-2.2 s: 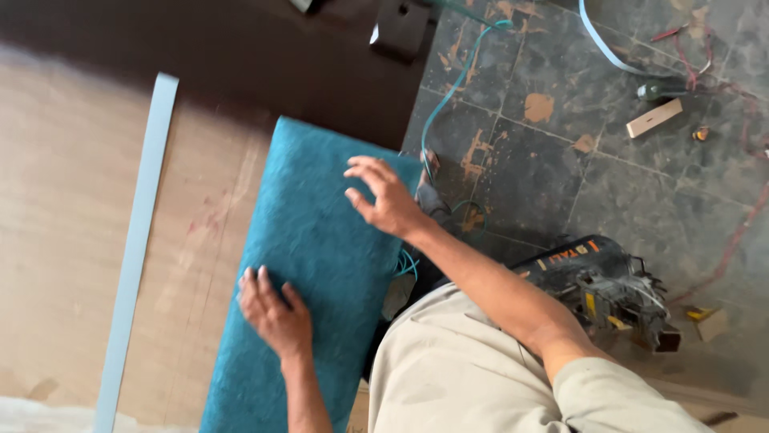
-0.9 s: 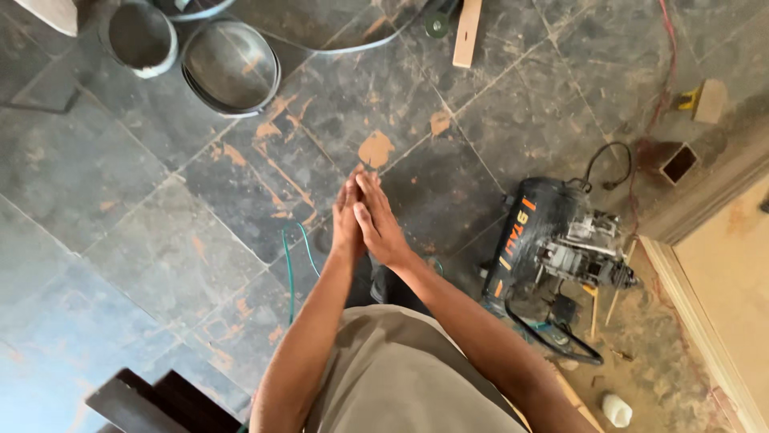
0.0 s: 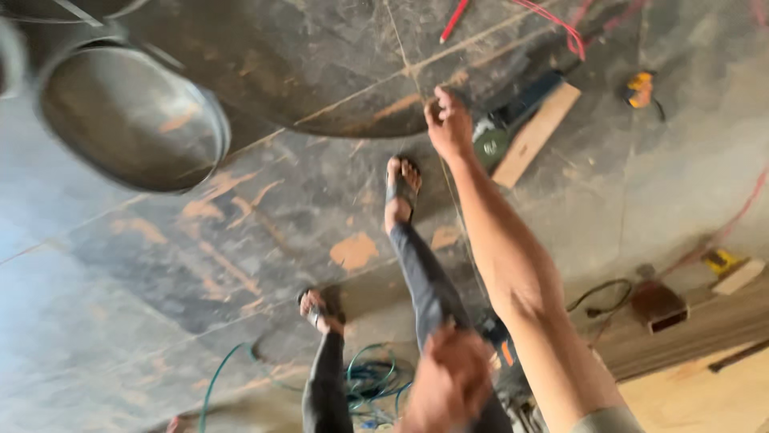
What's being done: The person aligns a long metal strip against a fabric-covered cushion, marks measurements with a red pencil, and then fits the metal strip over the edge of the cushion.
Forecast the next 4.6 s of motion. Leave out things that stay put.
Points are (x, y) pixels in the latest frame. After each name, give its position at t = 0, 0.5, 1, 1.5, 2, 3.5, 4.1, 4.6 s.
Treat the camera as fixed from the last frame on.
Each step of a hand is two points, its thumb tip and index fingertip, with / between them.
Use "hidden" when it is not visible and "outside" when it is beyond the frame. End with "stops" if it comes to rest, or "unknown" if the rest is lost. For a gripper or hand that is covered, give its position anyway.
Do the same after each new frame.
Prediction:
red pencil: (455, 19) (423, 6) outside outside outside outside stops
left hand: (482, 374)/(484, 363) (468, 309)/(469, 302) outside outside outside outside stops
right hand: (426, 102)/(437, 83) (413, 45)/(424, 53) outside outside outside outside stops

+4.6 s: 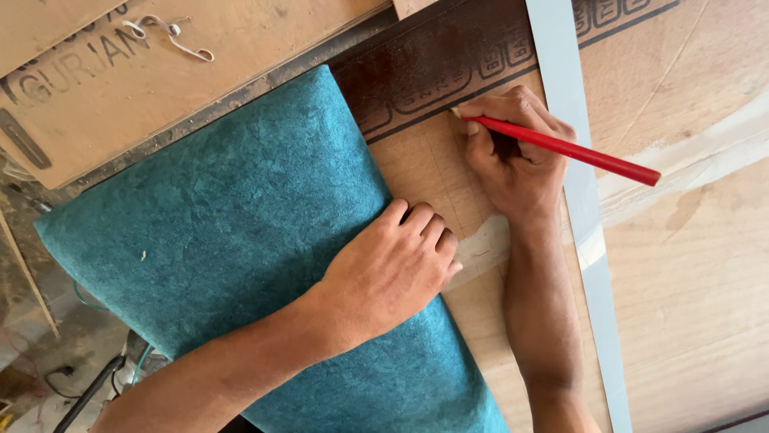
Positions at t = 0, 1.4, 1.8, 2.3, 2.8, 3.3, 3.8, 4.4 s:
red pencil: (558, 146) (567, 140) (565, 141) (565, 141) (572, 135) (565, 141) (568, 139) (531, 163)
right hand: (474, 118)/(469, 110) (475, 114)/(472, 105) (473, 113)/(471, 105) (472, 111)/(471, 105) (475, 116)/(470, 110) (476, 114)/(470, 108) (476, 116)/(471, 112) (514, 111)/(510, 93)

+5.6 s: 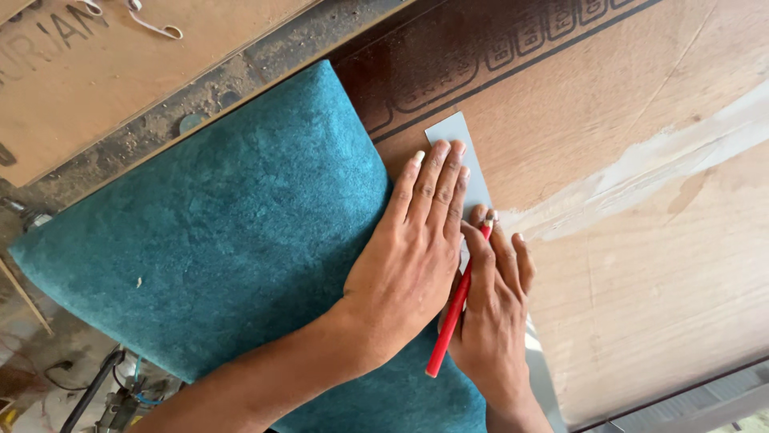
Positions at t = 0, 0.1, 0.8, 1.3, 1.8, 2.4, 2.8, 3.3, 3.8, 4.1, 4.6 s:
red pencil: (460, 297) (458, 296) (458, 295) (591, 252) (596, 156) (595, 149) (602, 146) (588, 147) (620, 257) outside (579, 373)
long pale blue metal strip: (526, 331) (524, 328) (524, 328) (512, 305) (506, 293) (508, 294) (506, 296) (506, 298) (509, 302) (523, 280) (559, 245)
left hand: (454, 242)/(458, 162) (453, 242)/(455, 162) (451, 246)/(455, 165) (445, 227)/(440, 171) (448, 229)/(435, 176) (453, 230)/(436, 174) (448, 231)/(434, 177) (454, 229)/(435, 172) (456, 223)/(443, 175) (458, 180)/(445, 109) (499, 139)/(507, 52)
right hand: (452, 271)/(470, 220) (448, 274)/(469, 220) (447, 275)/(465, 221) (534, 201)/(519, 167) (501, 123)/(486, 104) (496, 117)/(481, 103) (498, 117)/(481, 103) (499, 116)/(481, 102) (597, 204)/(590, 186) (533, 407)/(556, 392) (571, 352)/(610, 348)

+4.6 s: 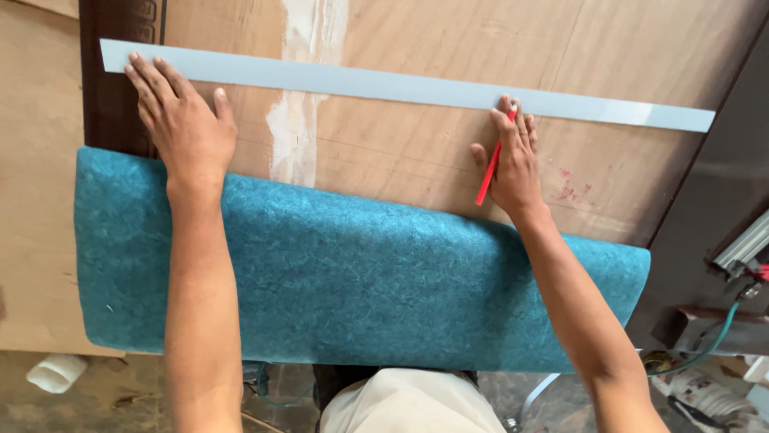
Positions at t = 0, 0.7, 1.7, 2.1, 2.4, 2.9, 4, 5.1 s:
red pencil: (496, 154) (655, 224) (724, 195) (722, 191) stops
long pale blue metal strip: (408, 88) (707, 145) stops
left hand: (218, 90)/(153, 57) (549, 228)/(545, 202) (614, 245)/(601, 241) (652, 246)/(628, 236) stops
right hand: (473, 147)/(494, 113) (617, 198)/(607, 186) (667, 197)/(662, 200) stops

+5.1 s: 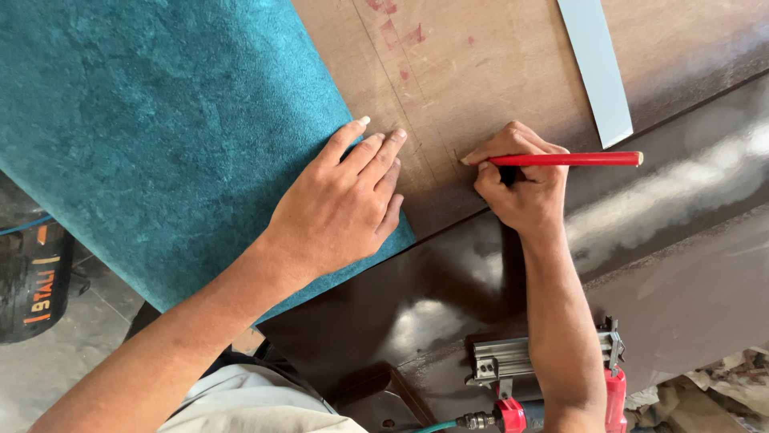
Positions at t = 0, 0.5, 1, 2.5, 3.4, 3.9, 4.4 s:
red pencil: (553, 160) (563, 155) outside outside stops
long pale blue metal strip: (594, 63) (594, 63) (594, 63) outside outside outside outside
left hand: (403, 202)/(389, 160) (399, 202)/(387, 156) (398, 200)/(391, 156) outside outside outside outside
right hand: (487, 163)/(474, 152) (497, 158)/(481, 150) outside outside outside outside (363, 17)/(446, 66)

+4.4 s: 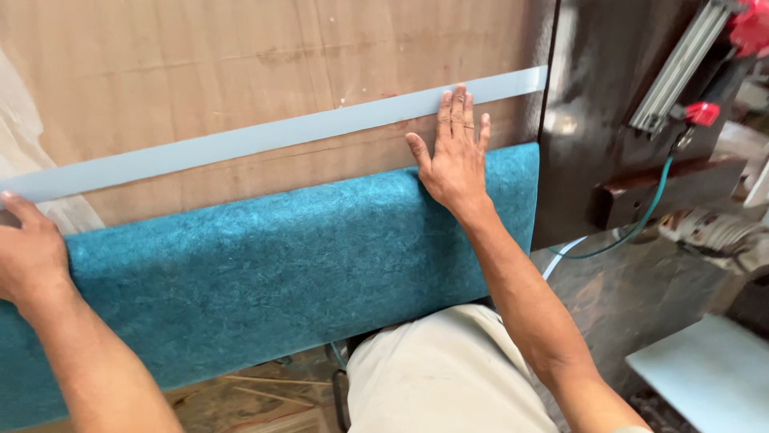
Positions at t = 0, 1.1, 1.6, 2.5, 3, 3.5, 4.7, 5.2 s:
long pale blue metal strip: (246, 141) (286, 153) (331, 151) (337, 144) (330, 145) (233, 173) (184, 178) (226, 161)
left hand: (11, 193)/(18, 222) (424, 147)/(420, 107) (464, 163)/(458, 132) (492, 167)/(484, 128) (486, 165)/(480, 126) (118, 167)/(29, 171) (37, 188)/outside outside
right hand: (410, 136)/(450, 91) (535, 113)/(536, 90) (537, 139)/(557, 106) (496, 149)/(514, 116) (491, 149)/(510, 114) (410, 151)/(413, 112) (149, 219)/(116, 184) (162, 214)/(123, 172)

